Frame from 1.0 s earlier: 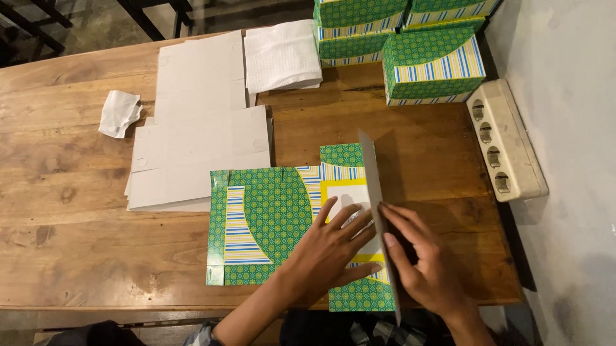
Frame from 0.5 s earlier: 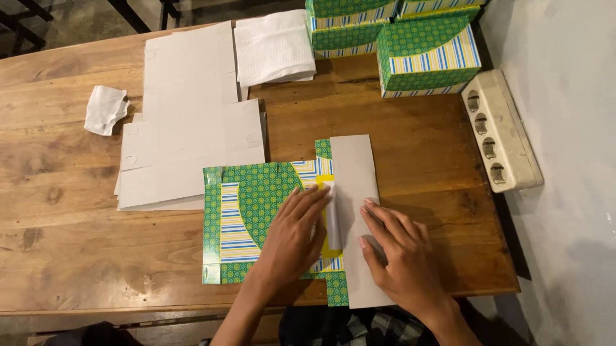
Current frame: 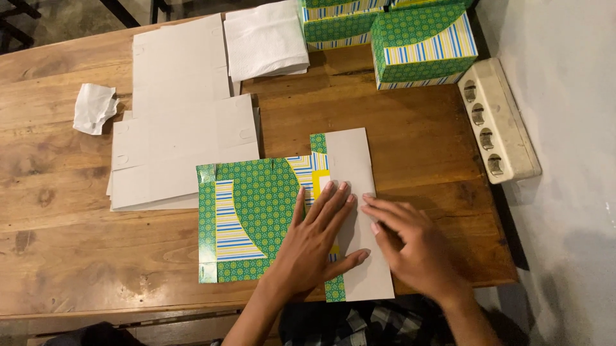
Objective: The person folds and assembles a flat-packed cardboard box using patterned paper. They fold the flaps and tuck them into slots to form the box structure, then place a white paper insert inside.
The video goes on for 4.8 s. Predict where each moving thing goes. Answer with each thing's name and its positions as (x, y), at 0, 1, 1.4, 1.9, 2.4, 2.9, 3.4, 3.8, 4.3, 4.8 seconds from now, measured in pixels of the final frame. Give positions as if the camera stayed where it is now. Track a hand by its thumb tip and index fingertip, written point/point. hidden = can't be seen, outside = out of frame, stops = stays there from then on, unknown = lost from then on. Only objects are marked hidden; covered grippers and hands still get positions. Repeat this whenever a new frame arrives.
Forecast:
right hand: (375, 226)/(363, 204) (370, 185)/(388, 182) (374, 217)/(389, 196) (377, 244)/(388, 212) (377, 234)/(388, 194) (369, 188)/(381, 154) (369, 176)/(380, 146) (374, 202)/(381, 167) (380, 232)/(389, 190) (379, 219)/(393, 178)

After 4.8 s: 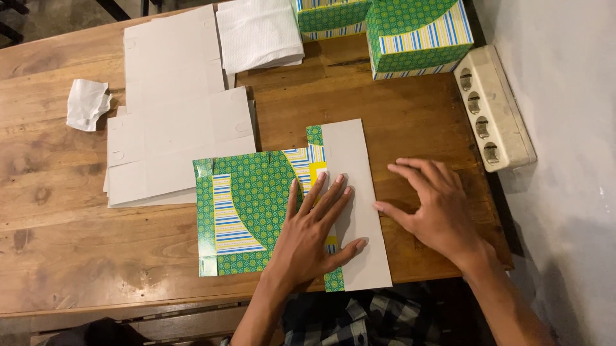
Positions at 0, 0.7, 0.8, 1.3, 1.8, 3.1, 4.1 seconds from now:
green patterned flat cardboard box: (289, 210) (289, 208) (289, 208) (289, 209) (289, 209) (314, 209) (339, 248)
left hand: (365, 242)/(352, 187) (363, 242)/(351, 188) (362, 242)/(351, 187) (363, 242)/(352, 188) (360, 236)/(330, 174) (369, 325)/(358, 240) unknown
right hand: (376, 208)/(390, 167) (369, 156)/(382, 122) (369, 162)/(382, 125) (374, 195)/(383, 150) (377, 243)/(381, 196) (429, 225)/(403, 217) (461, 233)/(445, 217)

